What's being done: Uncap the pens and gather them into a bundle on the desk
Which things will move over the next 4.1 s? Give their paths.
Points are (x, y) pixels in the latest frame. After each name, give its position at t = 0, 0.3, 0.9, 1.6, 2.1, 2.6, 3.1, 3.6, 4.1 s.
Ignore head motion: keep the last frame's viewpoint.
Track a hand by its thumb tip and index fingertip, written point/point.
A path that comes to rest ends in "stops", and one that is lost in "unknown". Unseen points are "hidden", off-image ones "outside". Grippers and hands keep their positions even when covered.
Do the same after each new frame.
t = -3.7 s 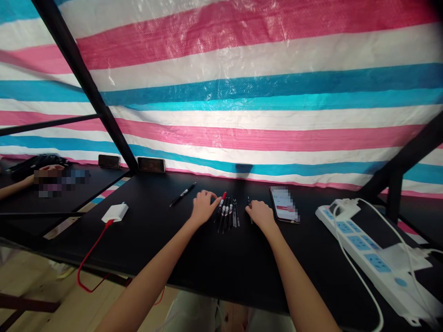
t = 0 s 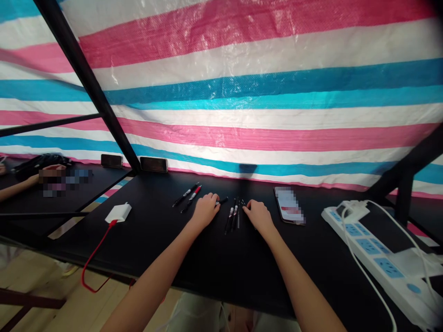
black pen with white label: (217, 203) (218, 196) (226, 201) (230, 199) (197, 193) (190, 197) stops
black pen with white label: (230, 214) (230, 214) (230, 214) (230, 214) (230, 214) (230, 214) (230, 214) (225, 206) (227, 200)
thin pen refill: (249, 212) (248, 210) (252, 198) (249, 198) hidden hidden hidden hidden hidden
thin pen refill: (263, 222) (263, 222) (263, 222) (263, 222) (257, 221) (263, 209) (256, 216) (250, 221) (259, 196)
left hand: (219, 204)/(218, 201) (219, 199)/(220, 195) (226, 204)/(228, 202) (227, 202)/(228, 199) (197, 195)/(195, 194) (228, 204)/(222, 203) (228, 208)/(221, 208) (226, 209)/(223, 207) (228, 202)/(226, 200)
right hand: (245, 208)/(248, 210) (244, 199)/(243, 205) (255, 194)/(251, 194) (241, 197)/(237, 195) (259, 213)/(260, 213) (261, 213)/(263, 211) (250, 209)/(252, 211) (241, 206)/(242, 210) (259, 194)/(256, 194)

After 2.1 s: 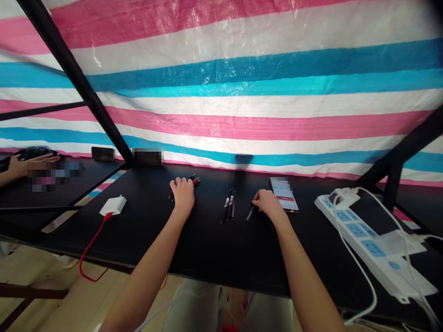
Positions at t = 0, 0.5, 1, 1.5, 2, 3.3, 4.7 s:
black pen with white label: (226, 205) (226, 205) (226, 205) (221, 196) (223, 190) stops
thin pen refill: (252, 209) (258, 198) (250, 205) (245, 209) (253, 184) stops
left hand: (193, 186)/(191, 186) (224, 194)/(219, 193) (224, 198)/(217, 198) (222, 199)/(219, 198) (225, 193)/(222, 191) stops
right hand: (255, 203)/(256, 203) (256, 202)/(259, 201) (246, 199)/(248, 201) (237, 196)/(239, 200) (255, 184)/(252, 185) stops

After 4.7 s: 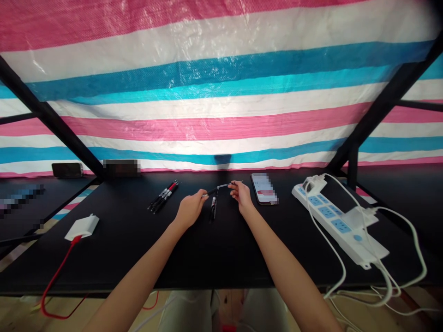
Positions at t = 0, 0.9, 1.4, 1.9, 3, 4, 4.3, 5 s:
black pen with white label: (207, 194) (208, 193) (187, 188) (171, 197) stops
black pen with white label: (213, 204) (213, 204) (213, 204) (208, 201) (208, 193) (210, 194) (205, 189) (187, 193)
thin pen refill: (215, 207) (215, 207) (215, 206) (216, 192) (231, 180) (230, 178) (220, 172) hidden
left hand: (207, 197)/(206, 195) (207, 196)/(205, 195) (188, 191)/(185, 191) (210, 201)/(205, 199) (207, 195)/(206, 196) (210, 198)/(209, 198) (204, 192)/(204, 192) (188, 194)/(186, 194)
right hand: (236, 182)/(233, 183) (225, 182)/(221, 183) (217, 196)/(217, 198) (223, 198)/(222, 193) (229, 180)/(227, 182) (226, 182)/(225, 183) (220, 184)/(215, 180) (219, 188)/(214, 189)

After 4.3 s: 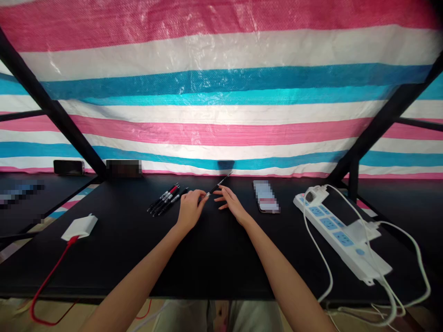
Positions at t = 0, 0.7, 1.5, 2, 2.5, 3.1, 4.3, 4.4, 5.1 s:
black pen with white label: (208, 195) (190, 197) (177, 200) (187, 196) (208, 199) (209, 200) (208, 199) (208, 199) (200, 195)
thin pen refill: (225, 178) hidden hidden hidden hidden hidden hidden hidden (242, 199)
left hand: (207, 197)/(206, 197) (190, 198)/(188, 198) (204, 205)/(203, 202) (188, 197)/(184, 197) (209, 202)/(208, 200) (208, 203)/(208, 203) (211, 203)/(210, 202) (210, 202)/(209, 202) (206, 197)/(202, 202)
right hand: (223, 190)/(218, 186) (222, 193)/(217, 195) (221, 194)/(215, 198) (221, 194)/(215, 197) (224, 189)/(216, 188) (232, 185)/(222, 189) (225, 189)/(218, 188) (225, 189)/(218, 187) (249, 180)/(245, 183)

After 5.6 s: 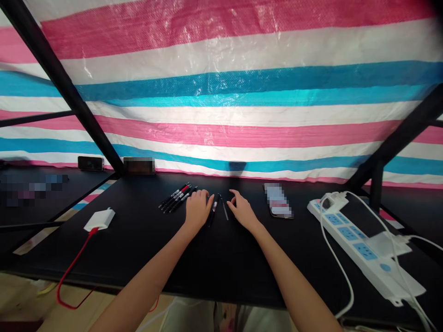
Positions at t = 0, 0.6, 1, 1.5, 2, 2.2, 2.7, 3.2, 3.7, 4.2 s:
black pen with white label: (179, 197) (179, 197) (179, 197) (179, 197) (179, 197) (179, 197) (179, 197) (179, 197) (185, 192) (208, 194)
black pen with white label: (183, 198) (189, 192) (197, 197) (216, 201) (213, 198) (209, 197) (216, 211) stops
thin pen refill: hidden hidden hidden (229, 192) (238, 191) (242, 203) (229, 213) (226, 214) stops
left hand: (212, 197)/(208, 198) (189, 196)/(185, 194) (198, 197)/(194, 197) (220, 202)/(216, 202) (214, 199)/(210, 199) (212, 198)/(207, 202) (218, 203)/(213, 208) (212, 199)/(209, 203) (181, 195)/(179, 194) (207, 196)/(206, 196)
right hand: (229, 203)/(229, 191) (220, 211)/(215, 210) (221, 211)/(217, 211) (232, 192)/(225, 193) (258, 184)/(250, 189) (251, 185)/(247, 195) (233, 197)/(231, 192) (230, 204)/(224, 201) (229, 204)/(223, 202) (229, 196)/(227, 189)

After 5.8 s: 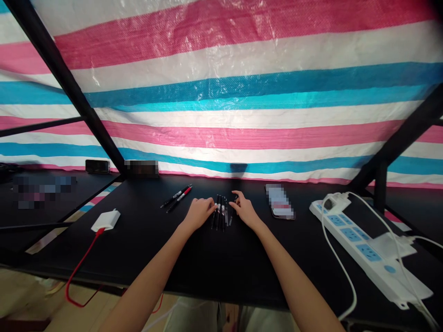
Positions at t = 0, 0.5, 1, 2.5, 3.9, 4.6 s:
red pen: (180, 198) (187, 191) (186, 193) (222, 200) (209, 210) (209, 209)
left hand: (218, 205)/(213, 209) (189, 195)/(185, 193) (185, 197)/(182, 197) (218, 203)/(221, 199) (211, 202)/(208, 207) (181, 196)/(177, 193)
right hand: (232, 203)/(232, 193) (229, 205)/(225, 200) (230, 205)/(226, 198) (236, 192)/(234, 196) (231, 201)/(228, 204) (237, 204)/(232, 202)

